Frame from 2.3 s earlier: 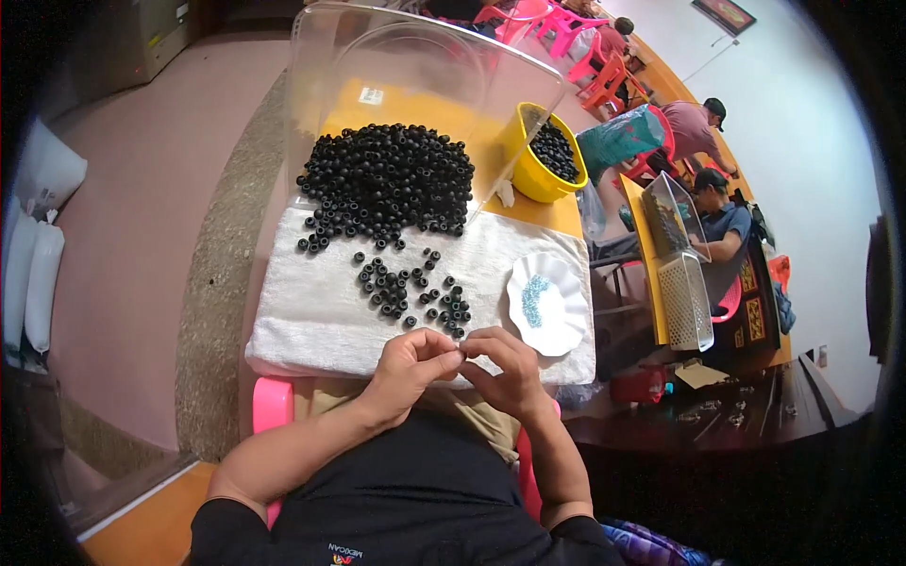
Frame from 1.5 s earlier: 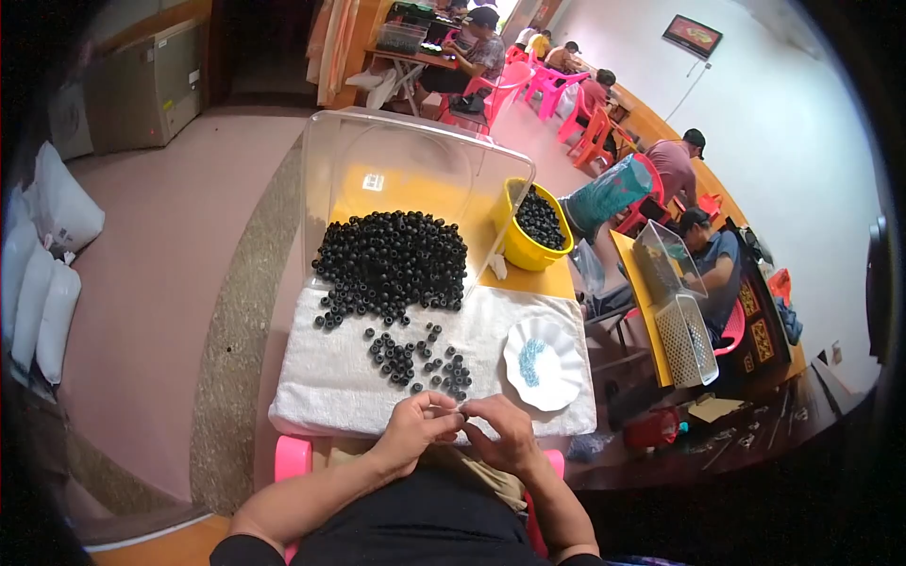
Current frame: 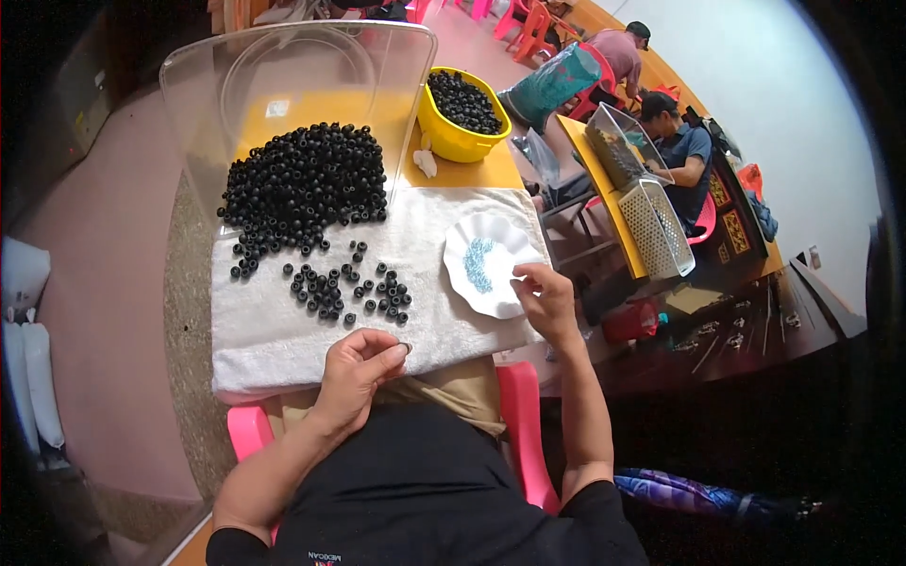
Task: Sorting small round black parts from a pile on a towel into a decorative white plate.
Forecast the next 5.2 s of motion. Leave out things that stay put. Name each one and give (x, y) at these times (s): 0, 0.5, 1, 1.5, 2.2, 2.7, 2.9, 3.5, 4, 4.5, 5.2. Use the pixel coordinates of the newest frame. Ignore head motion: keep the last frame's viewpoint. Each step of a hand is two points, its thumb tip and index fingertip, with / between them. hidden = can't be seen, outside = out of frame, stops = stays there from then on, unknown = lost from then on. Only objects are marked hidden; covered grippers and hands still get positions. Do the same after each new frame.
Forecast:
small black ring part: (406, 347) (406, 349) (408, 349) (410, 351) (411, 352) (412, 353) (412, 353) (411, 354) (413, 351) (427, 364) (418, 353)
left hand: (398, 350)/(395, 345) (402, 351)/(398, 346) (404, 352)/(400, 347) (405, 354)/(402, 348) (406, 354)/(402, 350) (405, 355)/(402, 350) (406, 356)/(402, 351) (407, 356)/(401, 351) (409, 356)/(405, 351) (423, 372)/(420, 363) (416, 363)/(414, 356)
right hand: (517, 285)/(517, 273) (500, 287)/(493, 277) (499, 287)/(496, 279) (501, 287)/(499, 282) (505, 283)/(497, 274) (509, 268)/(501, 261) (514, 272)/(510, 266) (507, 270)/(500, 260) (492, 298)/(488, 293) (437, 363)/(431, 363) (428, 370)/(419, 351)

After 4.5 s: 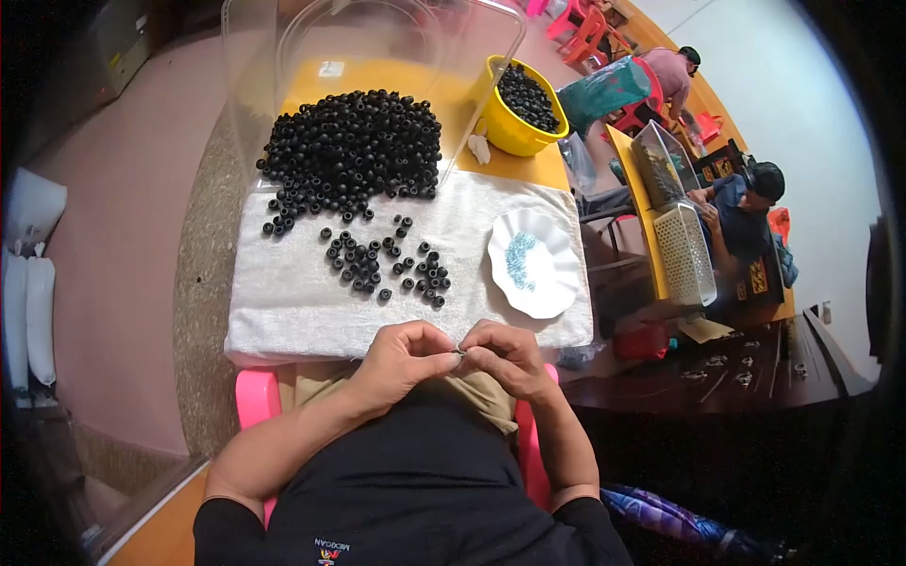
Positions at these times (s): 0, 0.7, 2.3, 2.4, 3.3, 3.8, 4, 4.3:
small black ring part: (459, 352) (452, 340) (448, 331) (448, 330) (444, 326) (446, 331) stops
round black bead: (398, 219) (398, 219) hidden hidden (443, 314) stops
left hand: (454, 360)/(452, 350) (449, 350)/(447, 342) (446, 335)/(440, 330) (446, 335)/(439, 329) (440, 332)/(442, 312) (444, 338)/(450, 320) stops
right hand: (469, 352)/(462, 352) (459, 359)/(454, 338) (410, 224)/(409, 220) (412, 222)/(412, 218) (450, 315)/(447, 306) (450, 314)/(444, 303) (450, 316)/(446, 305) (449, 321)/(450, 308)

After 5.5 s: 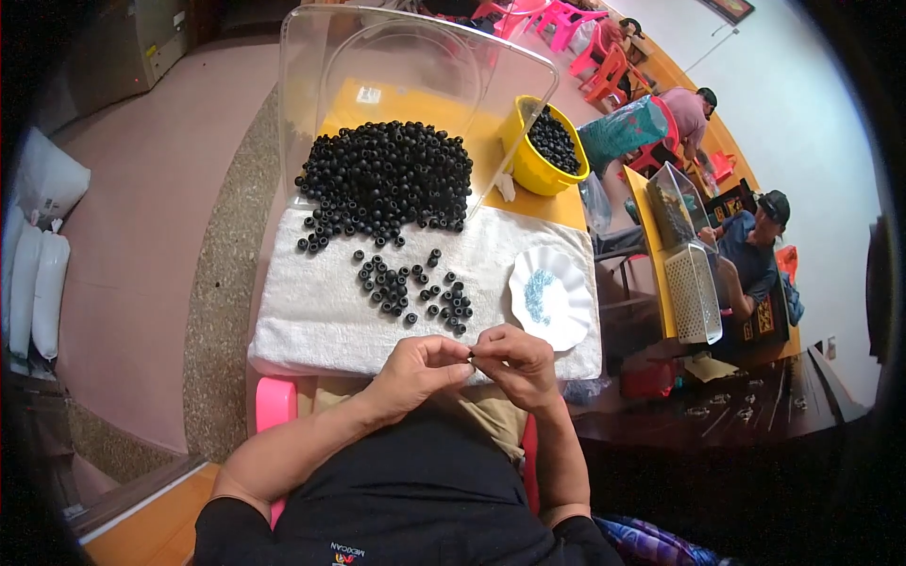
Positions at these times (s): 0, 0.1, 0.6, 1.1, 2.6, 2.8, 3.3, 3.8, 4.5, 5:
round black bead: (471, 354) (471, 355) (478, 363) (475, 369) (503, 319) (552, 256) hidden hidden hidden hidden
round black bead: (435, 253) (435, 253) (435, 253) (435, 253) (435, 253) (435, 253) (435, 253) (435, 253) (459, 306) (463, 352)
left hand: (466, 371)/(472, 358) (467, 373)/(472, 359) (469, 372)/(470, 356) (468, 376)/(463, 361) (464, 361)/(457, 352) (465, 363)/(460, 357) (468, 365)/(465, 358) (467, 366)/(464, 362) (452, 342)/(449, 334) (454, 354)/(452, 346)
right hand: (478, 362)/(475, 351) (478, 364)/(476, 354) (485, 370)/(484, 363) (480, 373)/(476, 365) (501, 329)/(505, 315) (546, 261)/(551, 251) (558, 188)/(559, 180) (455, 262)/(445, 248) (461, 315)/(465, 295) (458, 361)/(462, 345)

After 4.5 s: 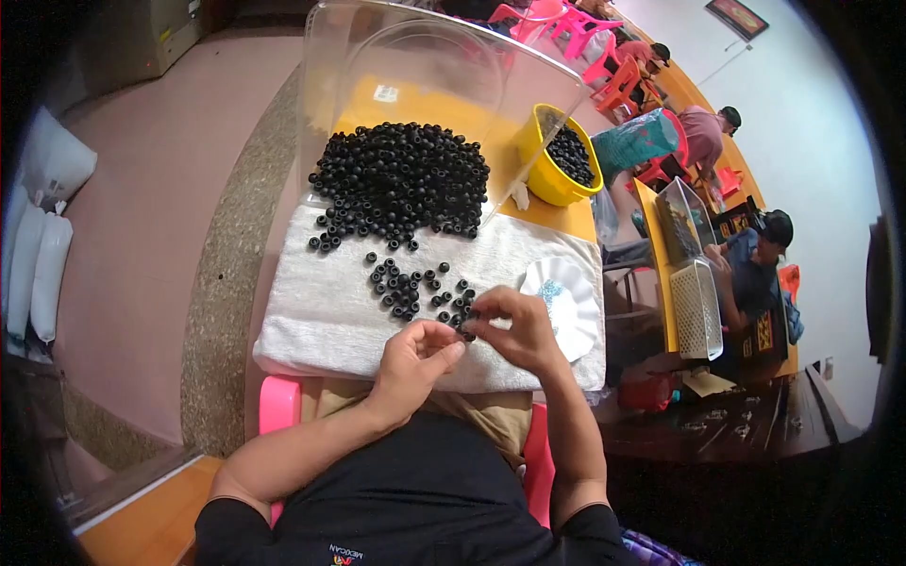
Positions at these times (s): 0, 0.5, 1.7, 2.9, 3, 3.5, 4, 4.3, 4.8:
round black bead: (473, 314) (474, 361) hidden (475, 369) (477, 370) stops
left hand: (463, 350)/(460, 341) (465, 362)/(463, 353) (472, 380)/(466, 364) (470, 374)/(464, 364) (469, 374)/(464, 366) (471, 379)/(465, 371) stops
right hand: (473, 322)/(478, 303) (468, 369)/(473, 353) (464, 387)/(472, 374) (501, 372)/(504, 358) (541, 346)/(541, 335) (557, 330)/(556, 326) (558, 331)/(560, 329) (559, 328)/(561, 325) (551, 343)/(549, 334)

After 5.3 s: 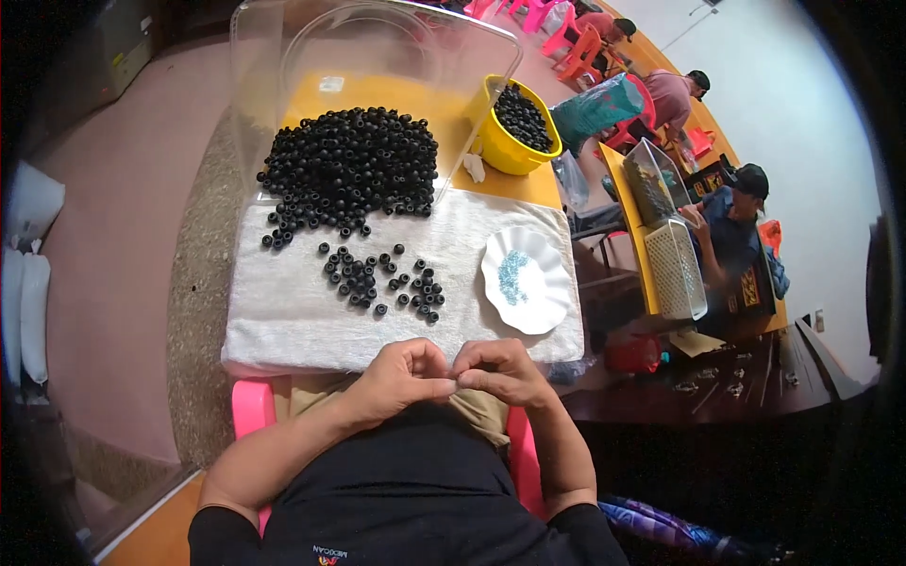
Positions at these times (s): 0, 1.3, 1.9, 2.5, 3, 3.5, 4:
left hand: (451, 385)/(447, 372) (440, 354)/(435, 346) (442, 351)/(435, 342) (445, 353)/(438, 345) stops
right hand: (461, 379)/(459, 377) (451, 359)/(449, 338) (382, 277)/(367, 257) (384, 278)/(376, 262) (381, 238)/(361, 225) (392, 232)/(363, 211) (401, 247)/(376, 235)

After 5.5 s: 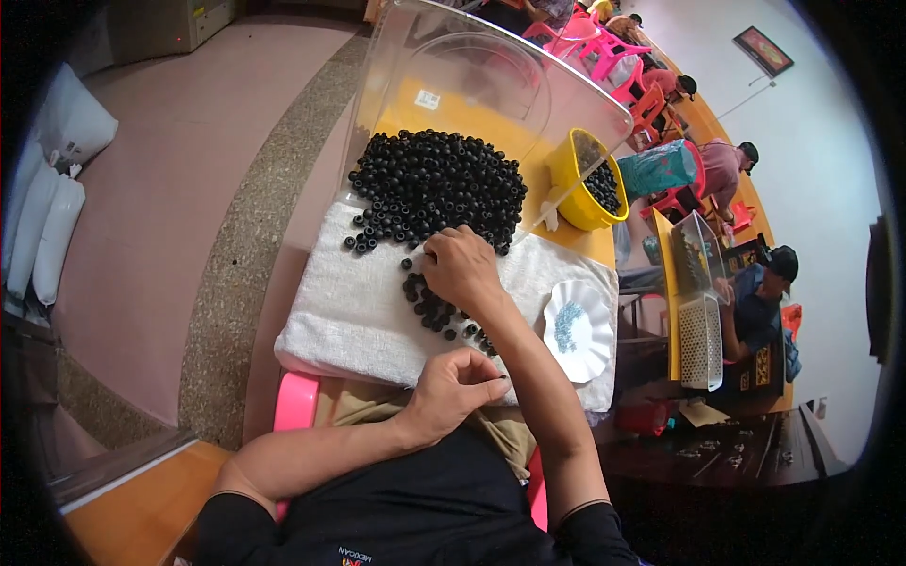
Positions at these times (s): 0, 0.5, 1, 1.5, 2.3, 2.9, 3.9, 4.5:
round black bead: hidden (476, 282) (489, 347) (495, 362) (502, 386) (498, 385) (495, 381) (556, 324)
left hand: (506, 385)/(500, 377) (498, 373)/(491, 367) (495, 375)/(500, 364) (494, 383)/(497, 372) (498, 393)/(492, 381) (493, 394)/(486, 379) (493, 388)/(482, 374) (496, 382)/(490, 377)
right hand: (433, 256)/(434, 253) (481, 291)/(481, 281) (496, 357)/(493, 348) (503, 374)/(504, 365) (509, 393)/(507, 388) (504, 392)/(499, 384) (489, 394)/(508, 373) (548, 334)/(557, 320)

